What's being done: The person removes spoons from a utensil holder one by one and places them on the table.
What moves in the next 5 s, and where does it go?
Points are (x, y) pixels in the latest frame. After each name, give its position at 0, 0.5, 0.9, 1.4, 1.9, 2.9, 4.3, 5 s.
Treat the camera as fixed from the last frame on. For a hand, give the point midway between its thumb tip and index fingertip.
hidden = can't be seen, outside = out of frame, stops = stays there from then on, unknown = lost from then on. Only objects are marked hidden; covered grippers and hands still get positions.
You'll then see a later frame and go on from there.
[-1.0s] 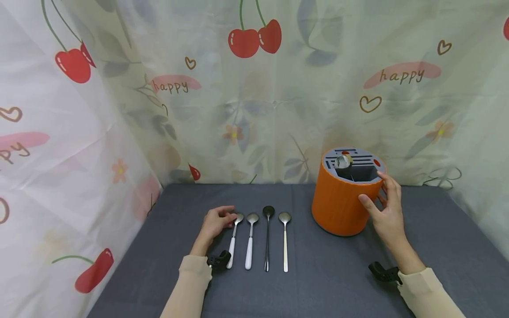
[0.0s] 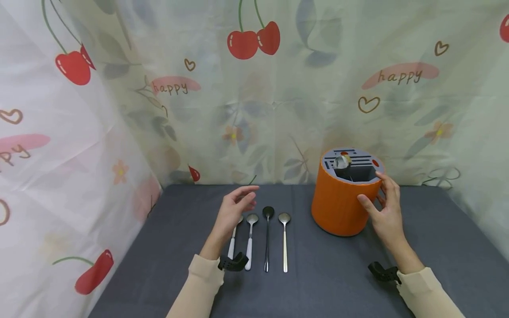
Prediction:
all-metal silver spoon: (340, 163) (340, 163) (340, 163) (340, 163) (340, 163) (341, 163) (335, 162) (315, 149)
left hand: (257, 189) (276, 172) (291, 163) (312, 155) (326, 151) (341, 160) (331, 141) (295, 127)

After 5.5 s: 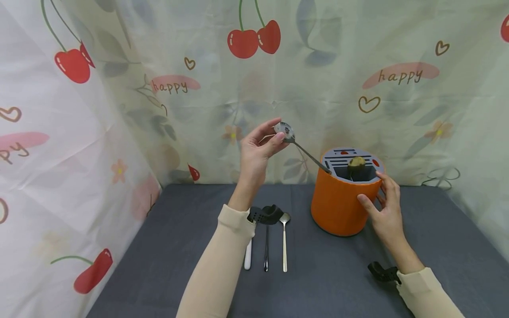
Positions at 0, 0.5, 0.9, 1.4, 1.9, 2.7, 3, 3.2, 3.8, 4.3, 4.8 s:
all-metal silver spoon: (305, 152) (288, 161) (270, 168) (248, 176) (230, 195) (213, 213) (216, 222) (215, 225) (217, 235) stops
left hand: (281, 128) (269, 138) (262, 151) (244, 163) (225, 169) (218, 184) (221, 193) (221, 196) (221, 207) stops

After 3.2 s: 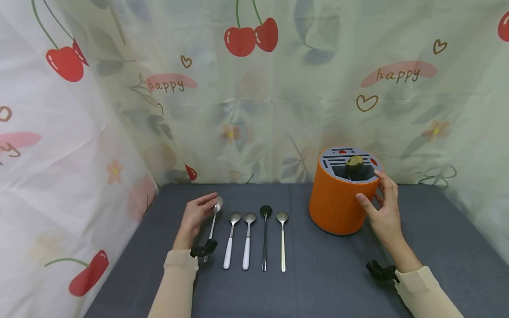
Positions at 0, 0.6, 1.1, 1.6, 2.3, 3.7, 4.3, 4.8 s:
left hand: (218, 196) (218, 207) (219, 208) (220, 208) (218, 192) (252, 173) (267, 164) (276, 158)

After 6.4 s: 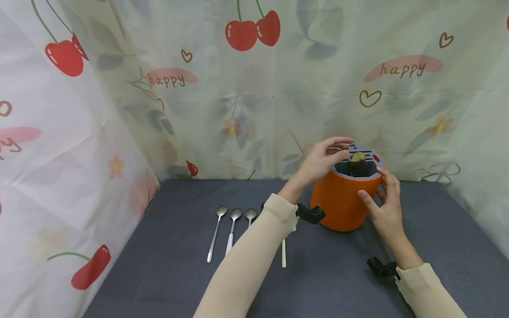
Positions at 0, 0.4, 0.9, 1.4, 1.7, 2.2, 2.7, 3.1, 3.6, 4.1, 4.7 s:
gold spoon with dark green handle: (356, 160) (356, 160) (356, 160) (355, 163) (349, 164) (335, 158) (323, 152) (317, 154) (297, 155) (274, 173) (242, 188)
left hand: (347, 147) (356, 152) (359, 157) (355, 152) (350, 145) (325, 134) (301, 129) (290, 131) (267, 137) (255, 150) (234, 159)

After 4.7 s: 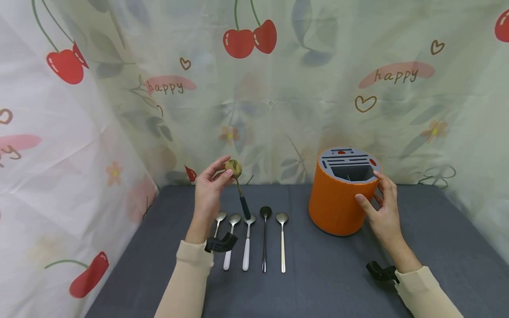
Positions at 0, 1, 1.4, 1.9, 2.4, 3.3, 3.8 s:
gold spoon with dark green handle: (240, 193) (202, 216) (198, 224) (197, 230) (197, 233) stops
left hand: (233, 163) (207, 181) (206, 191) (205, 199) (204, 206) stops

